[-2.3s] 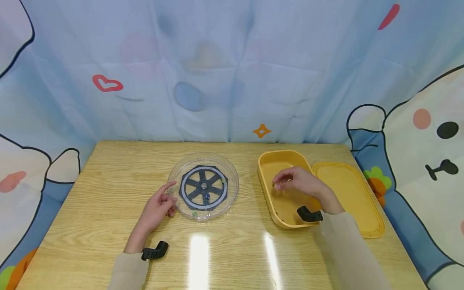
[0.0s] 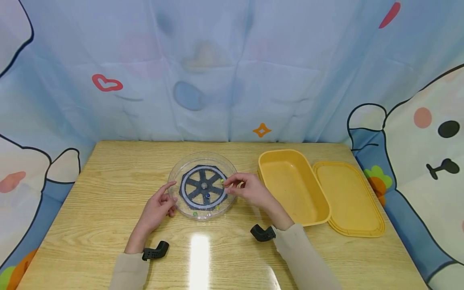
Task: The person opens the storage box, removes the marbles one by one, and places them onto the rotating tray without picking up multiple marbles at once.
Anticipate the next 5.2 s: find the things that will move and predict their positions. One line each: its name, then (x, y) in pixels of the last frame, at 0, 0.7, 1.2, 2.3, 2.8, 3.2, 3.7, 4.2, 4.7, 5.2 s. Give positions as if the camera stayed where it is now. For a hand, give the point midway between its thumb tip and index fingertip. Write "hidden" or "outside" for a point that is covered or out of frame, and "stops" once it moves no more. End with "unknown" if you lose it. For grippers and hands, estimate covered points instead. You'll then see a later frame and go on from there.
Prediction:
dark blue marble: hidden hidden hidden hidden (273, 197) (272, 184) (255, 180) (224, 186) (221, 188) (206, 201)
right hand: (239, 187) (270, 175) (285, 192) (285, 202) (285, 196) (283, 184) (266, 181) (237, 186) (234, 187) (241, 183)

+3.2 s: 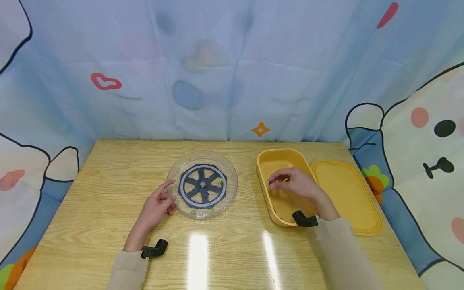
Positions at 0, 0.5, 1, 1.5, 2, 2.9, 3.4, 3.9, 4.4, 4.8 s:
dark blue marble: (270, 183) (253, 179) (223, 185) (219, 186) (205, 199) stops
right hand: (281, 183) (265, 180) (236, 185) (233, 185) (240, 182) (280, 185) (286, 204) stops

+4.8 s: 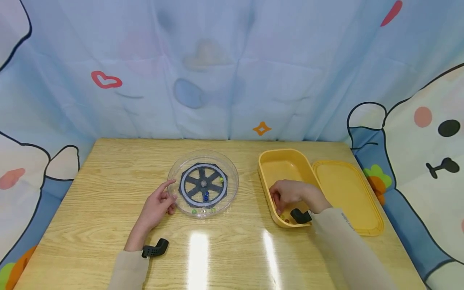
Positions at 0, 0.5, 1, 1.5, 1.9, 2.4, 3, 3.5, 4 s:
amber brown marble: hidden hidden hidden (274, 197) (268, 187) (249, 183) (239, 178) (230, 181) (198, 196)
right hand: (289, 206) (288, 207) (287, 206) (286, 195) (280, 188) (262, 184) (250, 178) (243, 181) (259, 173)

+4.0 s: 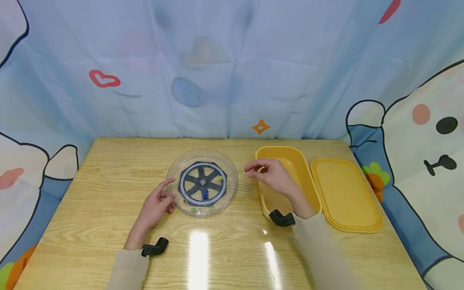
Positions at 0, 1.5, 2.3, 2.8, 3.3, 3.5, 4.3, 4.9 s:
clear blue-green marble: hidden (267, 199) (266, 200) (269, 195) (266, 181) (258, 180) (222, 188) (200, 197)
right hand: (258, 172) (279, 203) (280, 199) (282, 193) (278, 180) (271, 180) (235, 186) (229, 189)

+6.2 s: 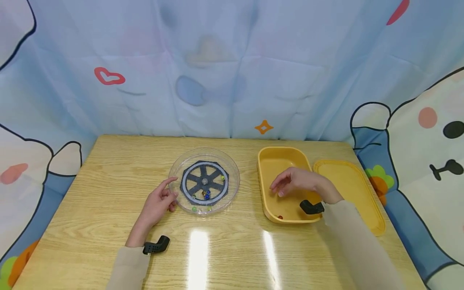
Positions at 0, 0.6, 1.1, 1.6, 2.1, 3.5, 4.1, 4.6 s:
yellow-green glass marble: hidden hidden hidden hidden (268, 190) (260, 174) (233, 177) (227, 184)
red marble: (281, 217) (281, 217) (273, 210) (268, 197) stops
right hand: (286, 190) (298, 212) (286, 205) (280, 187) (277, 184) (272, 175) (246, 179) (241, 183)

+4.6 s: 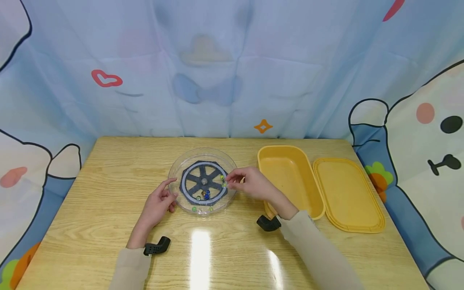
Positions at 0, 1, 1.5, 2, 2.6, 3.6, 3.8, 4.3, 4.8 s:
yellow-green glass marble: (226, 184) (219, 191) stops
red marble: (268, 196) (268, 196) (268, 196) (267, 194) (268, 191) (268, 171) (264, 171) (249, 174) (225, 173)
right hand: (240, 182) (278, 173) (279, 185) (279, 193) (278, 192) (279, 172) (275, 172) (261, 175) (239, 174)

